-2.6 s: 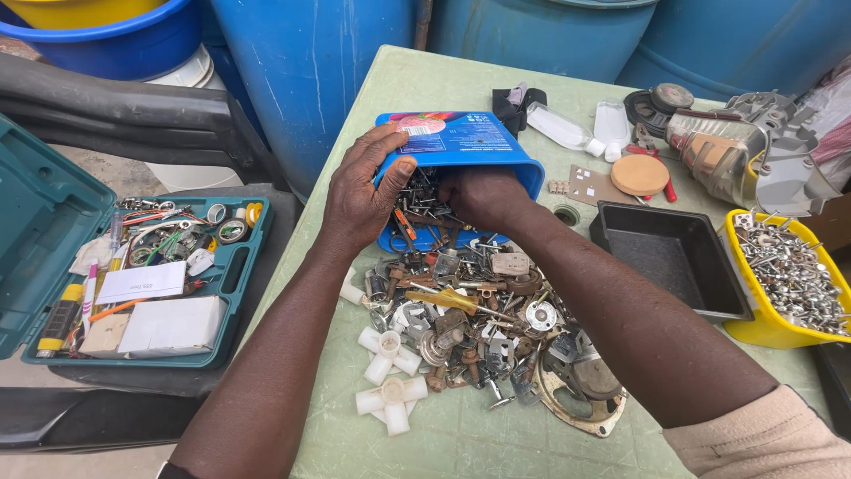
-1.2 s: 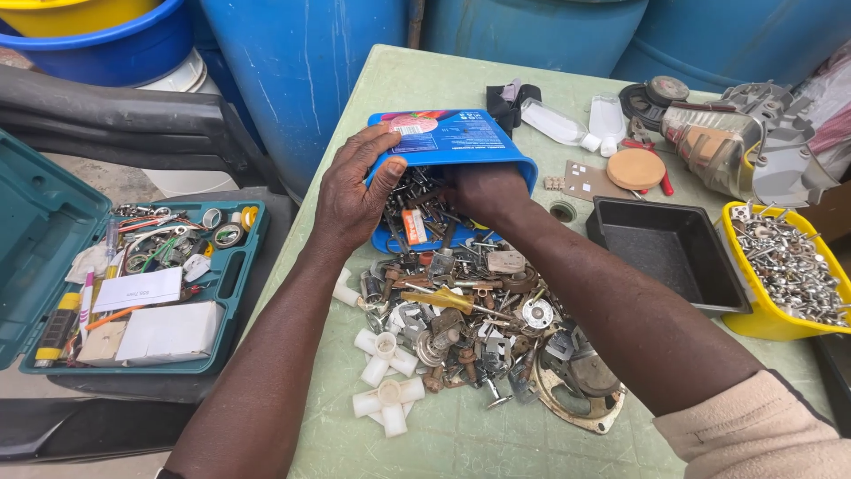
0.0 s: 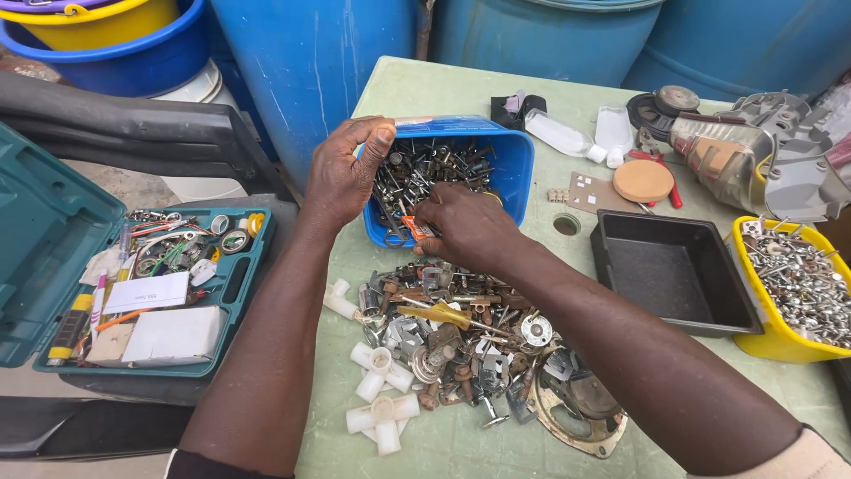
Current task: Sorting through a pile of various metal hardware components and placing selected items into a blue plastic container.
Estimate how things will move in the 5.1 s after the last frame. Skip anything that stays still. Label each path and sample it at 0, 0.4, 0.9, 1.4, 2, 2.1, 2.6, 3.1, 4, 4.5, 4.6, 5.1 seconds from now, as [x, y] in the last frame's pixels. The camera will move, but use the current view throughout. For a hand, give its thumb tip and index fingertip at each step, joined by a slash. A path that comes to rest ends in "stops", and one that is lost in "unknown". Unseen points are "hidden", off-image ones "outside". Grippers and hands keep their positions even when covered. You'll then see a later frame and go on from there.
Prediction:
blue plastic ice cream tub: [445, 178] [443, 174] [444, 179] [436, 131] [431, 131] [432, 130] [432, 134] [397, 171] [403, 161] [405, 164] [404, 165] [415, 164]
small orange and white packet: [414, 229] [416, 210] [379, 133] [379, 133] [379, 133] [379, 133] [379, 133] [379, 133] hidden hidden hidden hidden
left hand: [388, 120]/[397, 118] [381, 110]/[395, 110] [382, 102]/[393, 107] [307, 129]/[336, 133] [369, 146]/[358, 124] [368, 148]/[356, 126] [364, 141]/[353, 128] [312, 146]/[309, 151] [398, 196]/[327, 123] [390, 217]/[310, 133] [391, 216]/[311, 134] [371, 205]/[344, 164]
right hand: [411, 251]/[421, 225] [449, 222]/[451, 208] [518, 194]/[521, 197] [505, 128]/[507, 128] [500, 119]/[489, 114] [501, 119]/[490, 111] [499, 131]/[490, 124] [474, 155]/[496, 122] [460, 177]/[480, 169] [464, 211]/[476, 190] [463, 203]/[473, 178] [536, 223]/[537, 198]

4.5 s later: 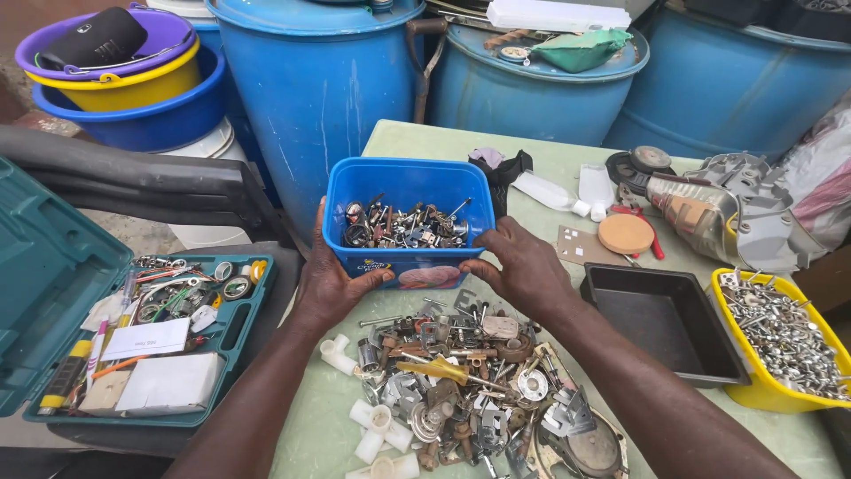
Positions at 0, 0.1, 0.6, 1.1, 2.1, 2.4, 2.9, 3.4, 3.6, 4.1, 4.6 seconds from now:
bunch of E-shaped metal plates: [569, 414] [569, 414] [569, 414] [569, 414] [600, 406] [574, 401] [566, 405] [644, 380] [695, 336] [633, 329] [633, 329]
left hand: [394, 272]/[322, 196] [395, 271]/[323, 197] [376, 261]/[351, 222] [386, 321]/[364, 328] [386, 324]/[366, 326] [387, 323]/[367, 327] [385, 321]/[368, 325] [387, 322]/[371, 327] [387, 321]/[368, 328] [386, 318]/[370, 326] [433, 293]/[416, 304]
right hand: [464, 267]/[474, 246] [463, 259]/[471, 236] [531, 279]/[531, 255] [562, 459]/[580, 377] [594, 409]/[590, 387] [561, 417]/[571, 381] [551, 418]/[567, 387] [634, 387]/[636, 373] [690, 339]/[693, 341] [677, 317]/[673, 308] [594, 383]/[589, 386]

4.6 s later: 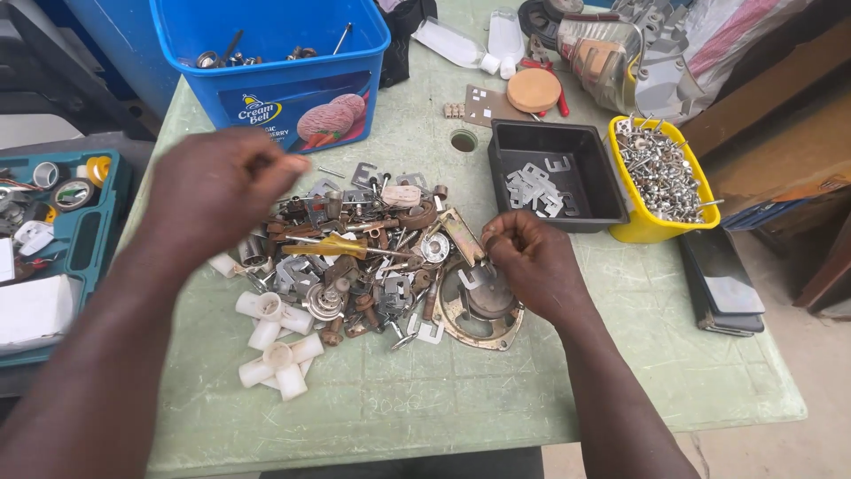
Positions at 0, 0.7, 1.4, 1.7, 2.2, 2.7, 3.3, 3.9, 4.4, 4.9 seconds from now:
brass latch plate: [461, 236] [434, 216] [406, 197] [408, 204] [402, 197] [357, 165] [321, 150] [372, 225] [382, 221] [374, 227]
chrome knob with round base: [435, 247] [435, 247] [435, 247] [435, 247] [435, 247] [428, 245] [443, 216] [427, 207] [421, 206] [410, 209]
single E-shaped metal plate: [471, 278] [471, 278] [518, 213] [533, 193] [554, 164] stops
left hand: [305, 160]/[288, 178] [478, 231]/[472, 236] [370, 195]/[390, 189] [375, 199]/[396, 197] [374, 195]/[392, 190] [325, 161]/[346, 153] [309, 146]/[315, 138] [376, 221]/[373, 203] [363, 221]/[364, 213] [355, 227]/[350, 226]
right hand: [491, 240]/[486, 243] [493, 271]/[494, 265] [484, 263]/[490, 261] [492, 251]/[493, 245] [562, 171]/[568, 152] [422, 251]/[454, 233] [454, 207]/[455, 220] [455, 181]/[444, 191] [446, 201]/[439, 194] [419, 216]/[422, 225]

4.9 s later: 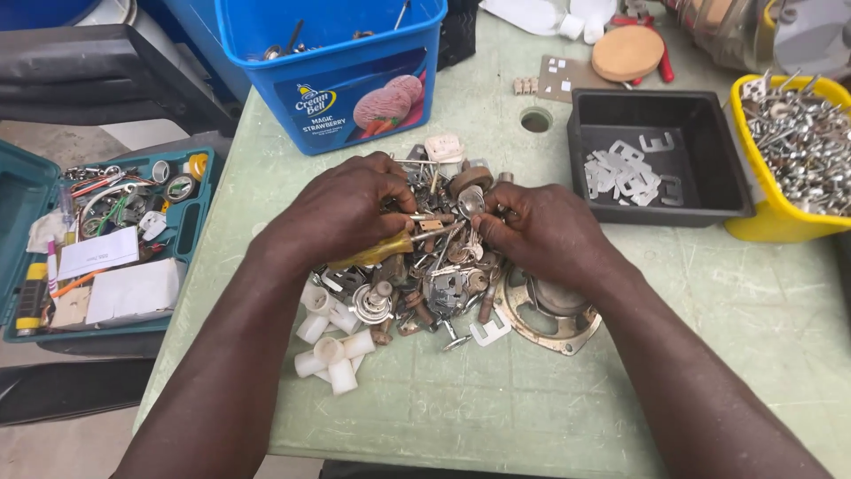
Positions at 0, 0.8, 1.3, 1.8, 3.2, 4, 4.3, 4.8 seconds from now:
brass latch plate: [429, 224] [404, 168] [422, 167] [431, 222] [471, 247] [461, 252] [457, 254] [335, 3]
chrome knob with round base: [471, 202] [491, 192] [476, 189] [465, 186] hidden hidden hidden outside
left hand: [409, 224]/[404, 222] [384, 140]/[384, 139] [386, 139]/[389, 133] [433, 181]/[448, 135] [490, 196]/[502, 188] [469, 208]/[462, 192] [468, 199]/[455, 204] outside
right hand: [478, 212]/[482, 221] [522, 188]/[506, 186] [505, 182]/[485, 179] [509, 179]/[483, 182] [557, 153]/[534, 147] [541, 221]/[504, 187] [541, 225]/[505, 198] [521, 219]/[495, 199]

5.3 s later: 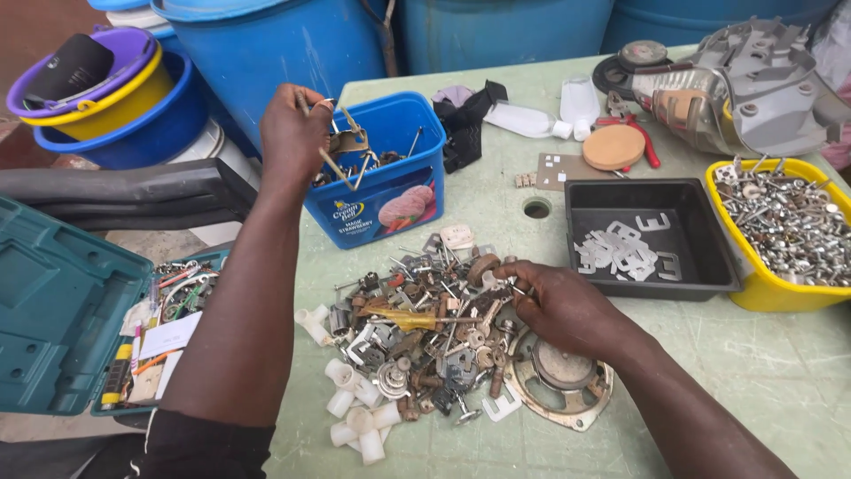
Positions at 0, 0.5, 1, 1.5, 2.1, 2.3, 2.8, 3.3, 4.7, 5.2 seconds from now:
rusty ring bearing: [483, 269] [483, 269] [485, 258] [463, 223] [460, 253] [471, 268] [484, 267] [486, 274] [616, 308] [614, 320]
left hand: [322, 101]/[321, 106] [407, 198]/[419, 189] [480, 259]/[482, 257] [458, 217]/[463, 219] [456, 245]/[458, 252] [464, 262]/[467, 262] [488, 265]/[485, 259] [492, 273]/[486, 268] [415, 289]/[413, 288] [422, 324]/[427, 314]
right hand: [518, 300]/[491, 281] [537, 304]/[513, 288] [535, 307]/[522, 300] [538, 307]/[521, 302] [526, 295]/[510, 280] [478, 302]/[478, 238] [473, 291]/[497, 245] [473, 294]/[499, 253] [601, 316]/[644, 317] [601, 322]/[643, 311]

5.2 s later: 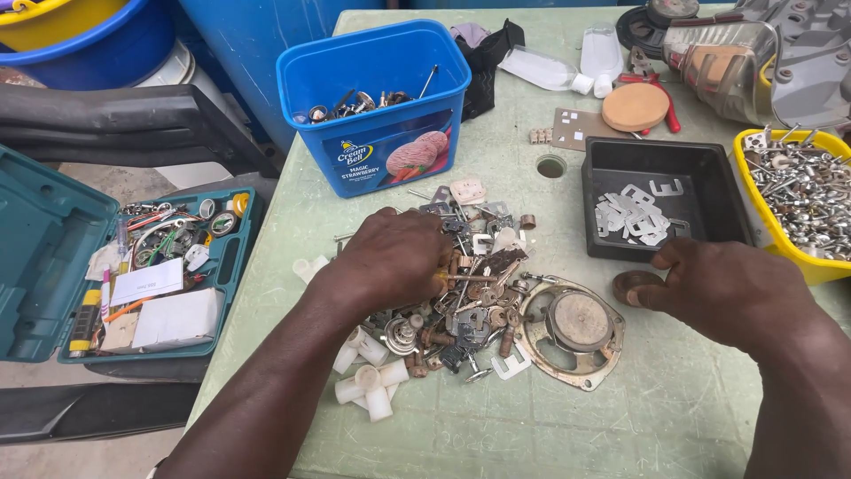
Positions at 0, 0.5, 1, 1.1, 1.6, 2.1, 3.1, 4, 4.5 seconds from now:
yellow-handled screwdriver: [440, 278] [412, 180] [417, 204] [443, 213] [501, 242] [364, 3] hidden hidden hidden
bunch of keys: [501, 306] [496, 289] [491, 272] [496, 257] [518, 256] [406, 53] hidden hidden hidden
left hand: [437, 285]/[441, 275] [412, 182]/[418, 182] [440, 222]/[452, 214] [472, 235]/[485, 220] [530, 296]/[521, 220] outside/[392, 12] [418, 248]/[425, 243] [406, 257]/[427, 241] [397, 256]/[426, 241]
right hand: [622, 290]/[662, 280] [493, 301]/[488, 263] [507, 280]/[506, 278] [509, 266]/[512, 269] [537, 225]/[536, 233] [554, 226]/[553, 241] [505, 267]/[497, 267] [464, 322]/[465, 302] [486, 298]/[466, 291]

